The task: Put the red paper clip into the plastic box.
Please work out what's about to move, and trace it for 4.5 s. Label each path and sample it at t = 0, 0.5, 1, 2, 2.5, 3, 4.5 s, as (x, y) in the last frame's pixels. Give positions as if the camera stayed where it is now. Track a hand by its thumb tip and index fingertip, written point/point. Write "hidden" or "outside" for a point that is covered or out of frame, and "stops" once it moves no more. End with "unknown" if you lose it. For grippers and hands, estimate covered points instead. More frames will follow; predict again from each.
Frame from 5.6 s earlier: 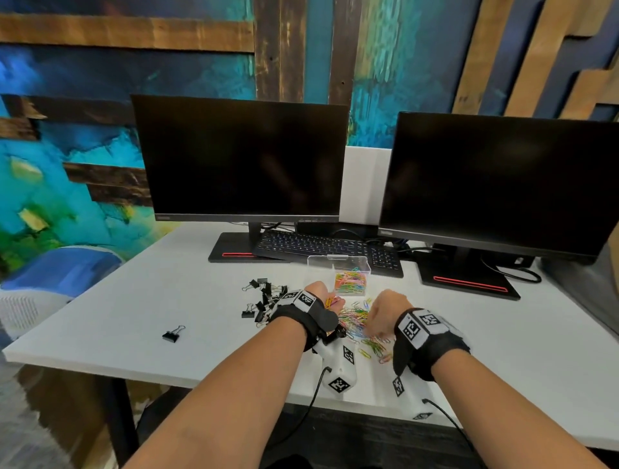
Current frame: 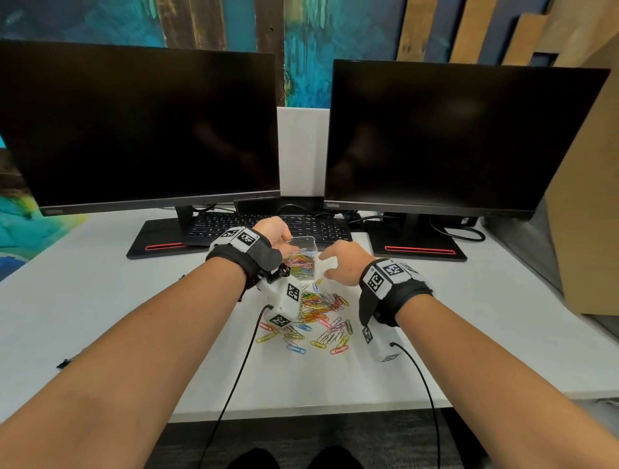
pile of colored paper clips: (315, 314) (315, 314) (315, 314) (308, 316) (301, 316) stops
right hand: (325, 270)/(320, 255) (347, 318)/(342, 301) (354, 313)/(350, 303) (336, 342)/(335, 328) (328, 325)/(323, 324) (317, 349)/(315, 328) (318, 330)/(321, 322)

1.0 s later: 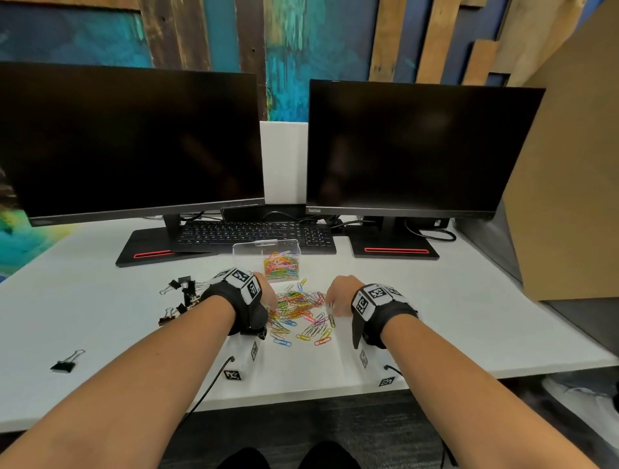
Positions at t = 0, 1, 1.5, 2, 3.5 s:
pile of colored paper clips: (298, 311) (292, 313) (286, 313) stops
left hand: (296, 294)/(274, 301) (270, 352)/(254, 327) unknown
right hand: (336, 308)/(332, 301) (319, 337)/(318, 324) (312, 320)/(307, 320) (302, 342)/(300, 324) (303, 325)/(305, 318)

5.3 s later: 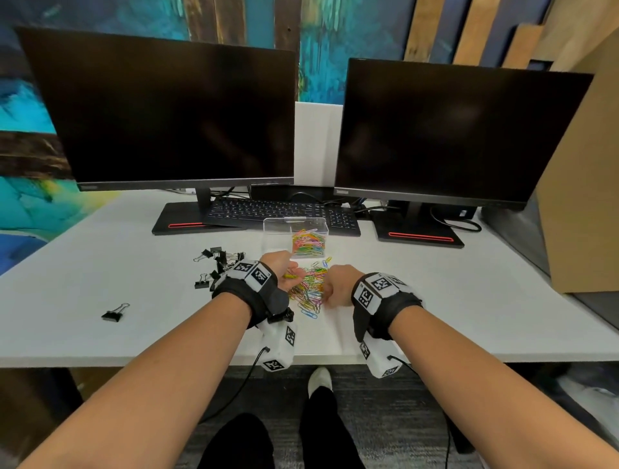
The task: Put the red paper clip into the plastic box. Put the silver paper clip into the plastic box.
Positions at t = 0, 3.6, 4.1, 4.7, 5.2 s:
handful of colored paper clips: (293, 274) hidden (290, 238) hidden hidden
right hand: (326, 302)/(333, 299) (295, 242)/(294, 239) (330, 234)/(321, 228) (325, 242)/(315, 231) (325, 240)/(314, 230)

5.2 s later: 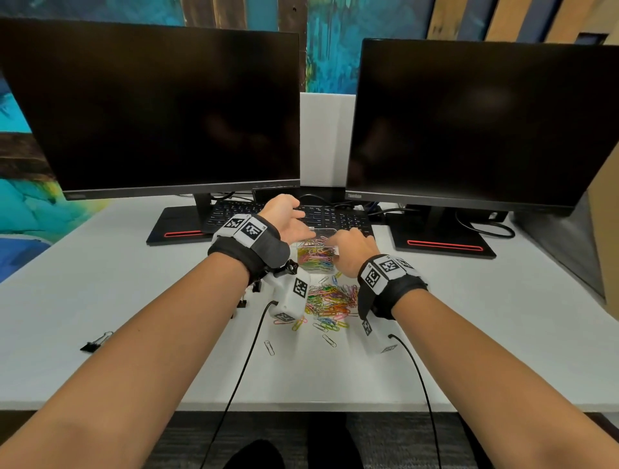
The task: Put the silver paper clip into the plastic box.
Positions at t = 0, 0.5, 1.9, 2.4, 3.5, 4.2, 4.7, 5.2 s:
left hand: (299, 209)/(303, 219) (315, 243)/(314, 241) (311, 245)/(308, 246) (311, 246)/(307, 244) (299, 248)/(298, 221) stops
right hand: (335, 254)/(323, 242) (331, 246)/(318, 245) (319, 248)/(319, 247) (326, 249)/(319, 249) (329, 289)/(322, 283) (319, 234)/(316, 235) (359, 274)/(350, 276) (379, 270)/(374, 268)

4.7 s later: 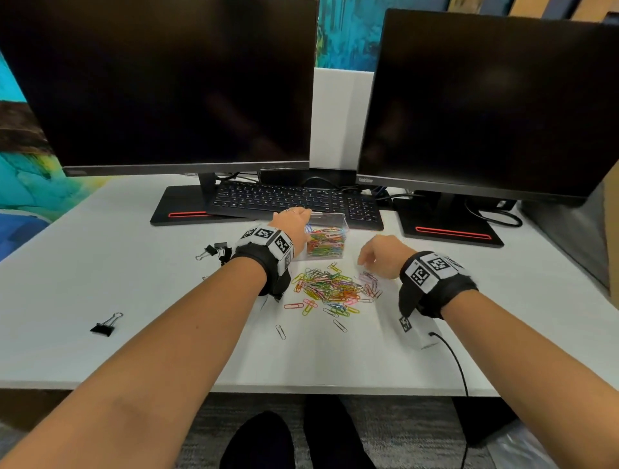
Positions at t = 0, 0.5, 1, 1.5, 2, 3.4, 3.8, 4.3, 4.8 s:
silver paper clip: hidden hidden hidden hidden hidden (334, 261) (330, 220) hidden hidden
right hand: (370, 261)/(361, 263) (390, 258)/(385, 256) (377, 270)/(383, 267) (356, 282)/(351, 276) (339, 222)/(335, 218) (334, 264)/(331, 262) (340, 221)/(336, 215) (325, 290)/(327, 279) (331, 249)/(330, 250)

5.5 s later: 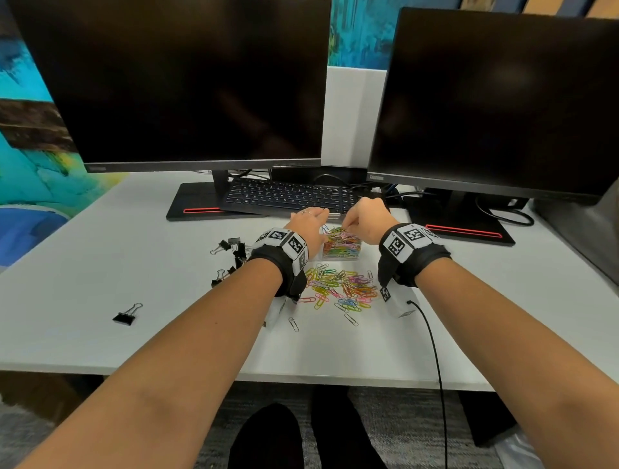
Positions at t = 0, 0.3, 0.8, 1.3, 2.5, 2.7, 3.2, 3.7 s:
right hand: (348, 221)/(342, 225) (352, 228)/(349, 233) (376, 272)/(374, 269) (392, 300)/(398, 283) (353, 279)/(355, 272) (339, 286)/(341, 276) (353, 255)/(349, 252) (359, 218)/(360, 210)

